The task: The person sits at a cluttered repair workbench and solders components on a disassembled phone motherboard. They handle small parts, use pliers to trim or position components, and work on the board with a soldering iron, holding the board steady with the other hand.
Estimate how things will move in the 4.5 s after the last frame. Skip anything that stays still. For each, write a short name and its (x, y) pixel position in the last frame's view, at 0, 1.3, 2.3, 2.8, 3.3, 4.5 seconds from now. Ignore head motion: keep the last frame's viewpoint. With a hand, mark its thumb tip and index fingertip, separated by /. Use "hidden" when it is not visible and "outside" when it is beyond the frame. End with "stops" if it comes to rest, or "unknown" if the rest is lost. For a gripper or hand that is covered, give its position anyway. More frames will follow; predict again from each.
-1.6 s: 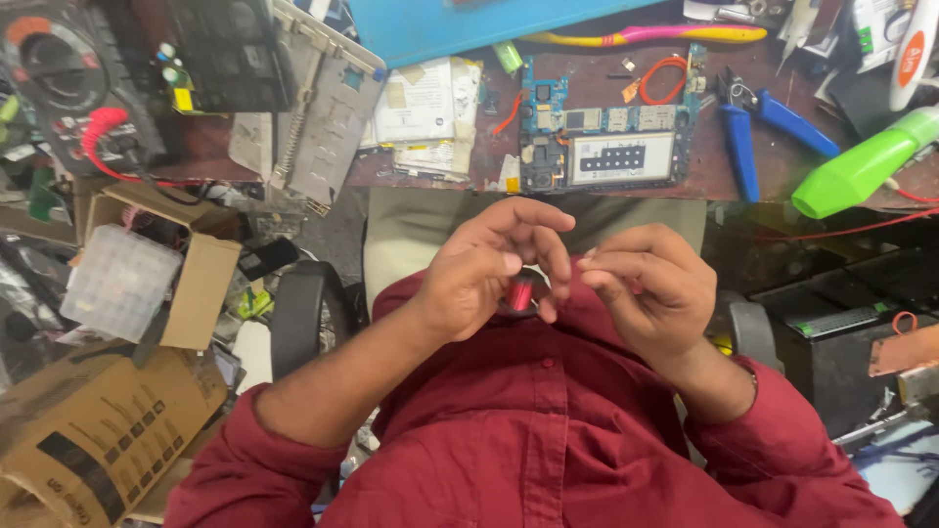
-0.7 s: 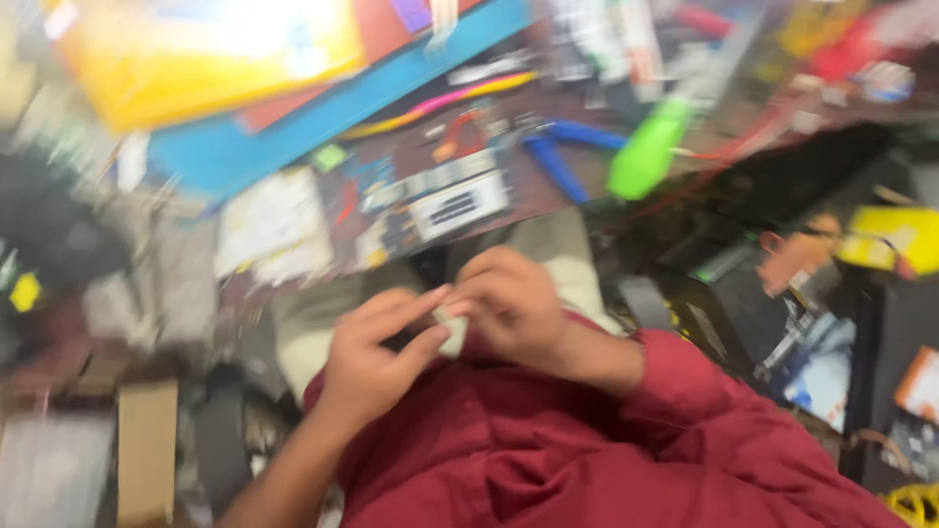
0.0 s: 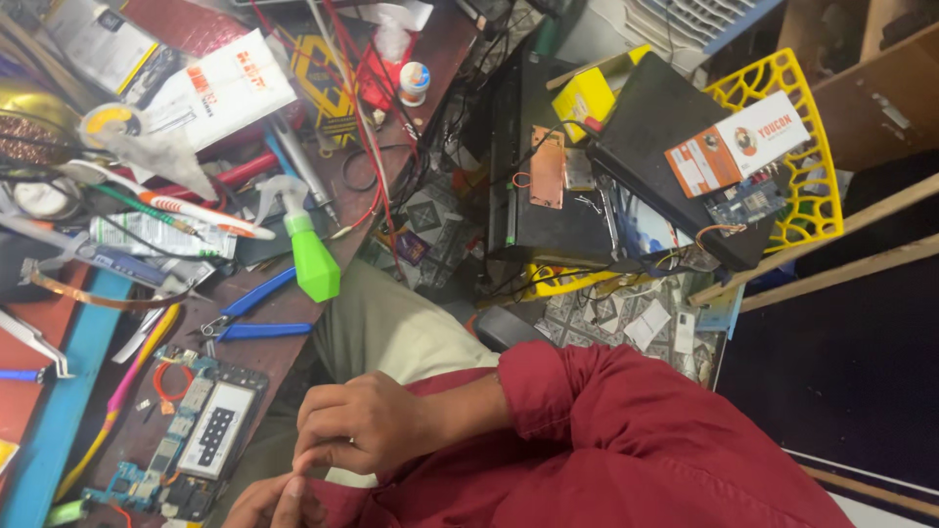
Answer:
left hand: (298, 461)/(303, 457) (324, 457)/(316, 445) (286, 497)/(274, 495) (294, 487)/(286, 483) (305, 478)/(296, 475) (304, 505)/(292, 507)
right hand: (306, 468)/(314, 455) (327, 448)/(315, 445) outside unknown

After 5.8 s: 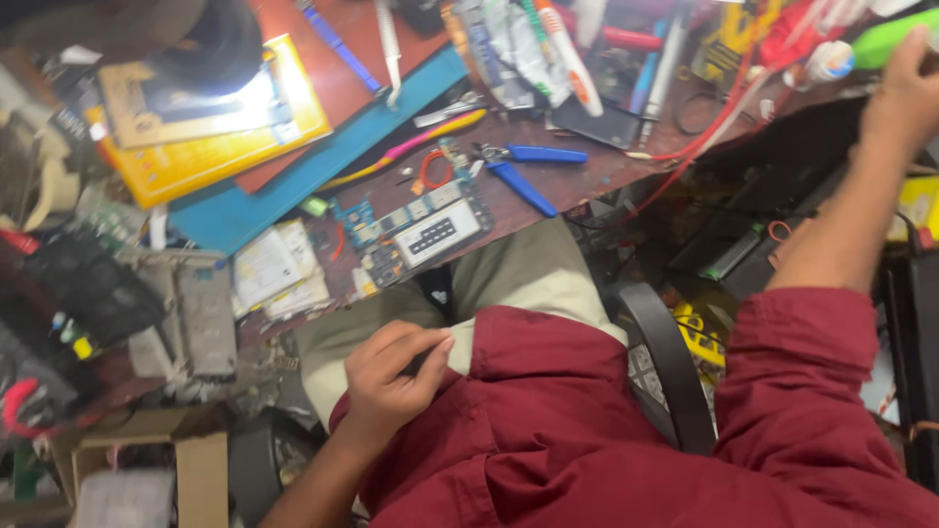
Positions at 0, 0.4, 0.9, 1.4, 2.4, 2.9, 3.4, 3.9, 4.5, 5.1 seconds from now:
green spray bottle: (895, 40) hidden hidden hidden (832, 63) (832, 63) hidden hidden hidden hidden
flux tube with needle tip: hidden hidden hidden hidden hidden hidden hidden (526, 237) (499, 254) (484, 264)
left hand: (446, 339)/(440, 332) (455, 328)/(449, 321) (402, 289)/(393, 284) (402, 288)/(394, 286) (397, 294)/(390, 293) (401, 295)/(392, 292) (413, 298)/(404, 296) (411, 300)/(402, 298) (400, 288)/(403, 285) (400, 298)/(395, 296)
right hand: outside (792, 40)/(779, 43) (416, 231)/(400, 196) (378, 237)/(364, 223) (488, 129)/(493, 127) (480, 11)/(512, 21) outside/(681, 29) (662, 196)/(636, 233) (608, 240)/(593, 264) (552, 284)/(577, 279)

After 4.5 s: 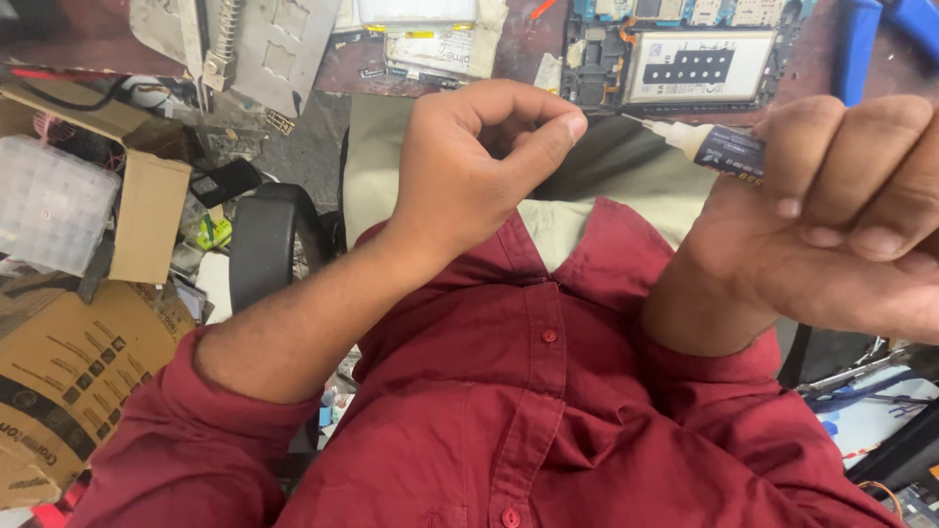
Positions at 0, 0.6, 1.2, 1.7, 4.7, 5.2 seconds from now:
flux tube with needle tip: (729, 151) (701, 150) (713, 157) (719, 157) hidden hidden
left hand: (569, 125)/(566, 121) (576, 142)/(573, 135) (579, 143)/(575, 136) (581, 141)/(573, 141) (575, 146)/(573, 135) (636, 94)/(632, 88)
right hand: outside/(877, 240) (888, 257)/(848, 250) (887, 196)/(863, 242) (891, 213)/(859, 250) unknown

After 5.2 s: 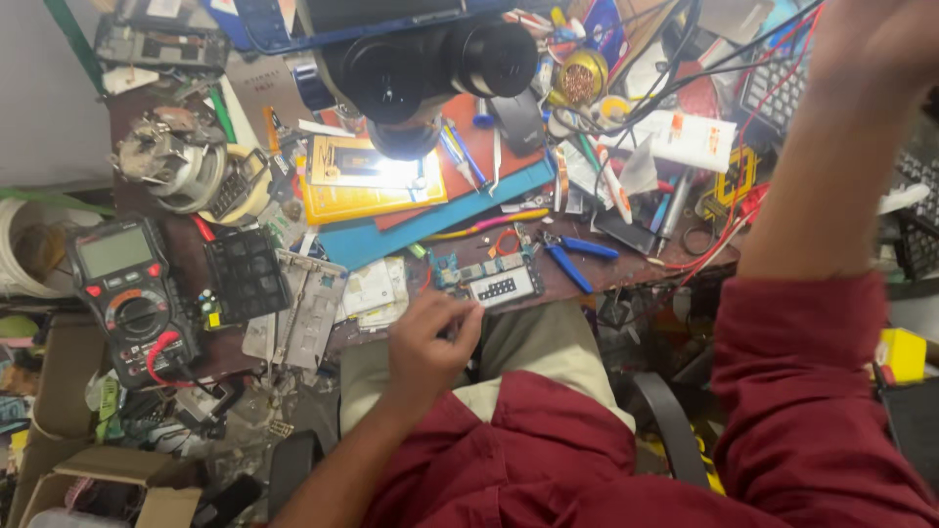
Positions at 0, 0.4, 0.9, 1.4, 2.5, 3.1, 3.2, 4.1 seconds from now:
black soldering iron: hidden hidden (862, 129) (789, 162) (568, 166) (535, 209) (541, 213) (539, 165)
blue solder wire spool: (483, 114) (481, 114) (480, 114) (478, 114) (512, 239) (508, 255) (510, 259) (487, 247)
left hand: (477, 311)/(472, 308) (511, 138)/(501, 142) (487, 125)/(488, 118) (478, 138)/(479, 140) (484, 257)/(482, 251) (476, 272)/(477, 268) (481, 280)/(482, 276) (488, 280)/(487, 274)

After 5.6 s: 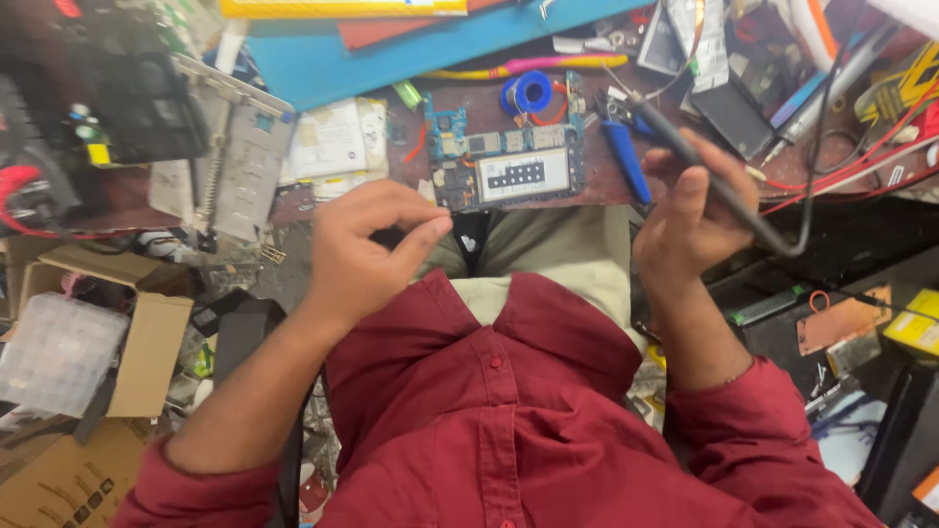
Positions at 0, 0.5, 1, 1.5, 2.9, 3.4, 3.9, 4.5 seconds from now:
black soldering iron: (687, 153) (720, 174) (717, 173) (707, 165) (707, 163) (715, 164) (728, 147) (659, 202)
left hand: (445, 219)/(442, 209) (451, 224)/(445, 215) (450, 227)/(442, 217) (448, 227)/(442, 216) (451, 225)/(444, 220) (452, 225)/(446, 220) (461, 233)/(454, 227) (453, 209)/(446, 203)
right hand: (697, 180)/(712, 150) (742, 174)/(734, 177) (753, 179)/(731, 174) (758, 172)/(727, 170) (757, 175)/(707, 170) (756, 175)/(709, 165) (803, 194)/(736, 166) (652, 233)/(689, 201)

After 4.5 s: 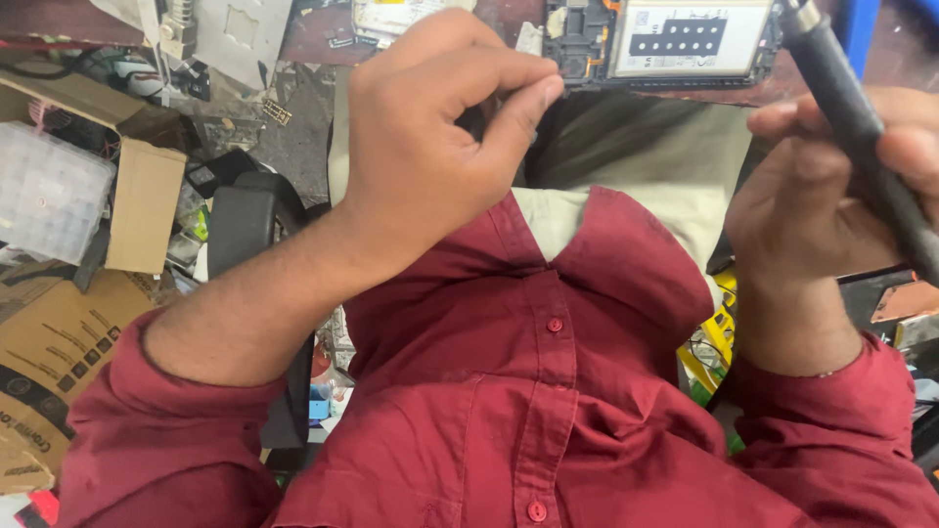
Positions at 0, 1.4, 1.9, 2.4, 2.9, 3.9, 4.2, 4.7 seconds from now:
black soldering iron: (854, 117) (683, 148) (684, 147) (681, 144) (688, 142) (684, 138) (685, 139) (693, 139)
left hand: (552, 84)/(546, 72) (521, 71)/(524, 59) (528, 75)/(531, 58) (524, 75)/(527, 58) (511, 83)/(526, 56) stops
right hand: (823, 163)/(907, 122) (661, 148)/(711, 138) (669, 152)/(713, 136) (665, 152)/(709, 133) (666, 152)/(724, 130) (665, 153)/(719, 132) (659, 151)/(714, 134) (669, 150)/(728, 132)

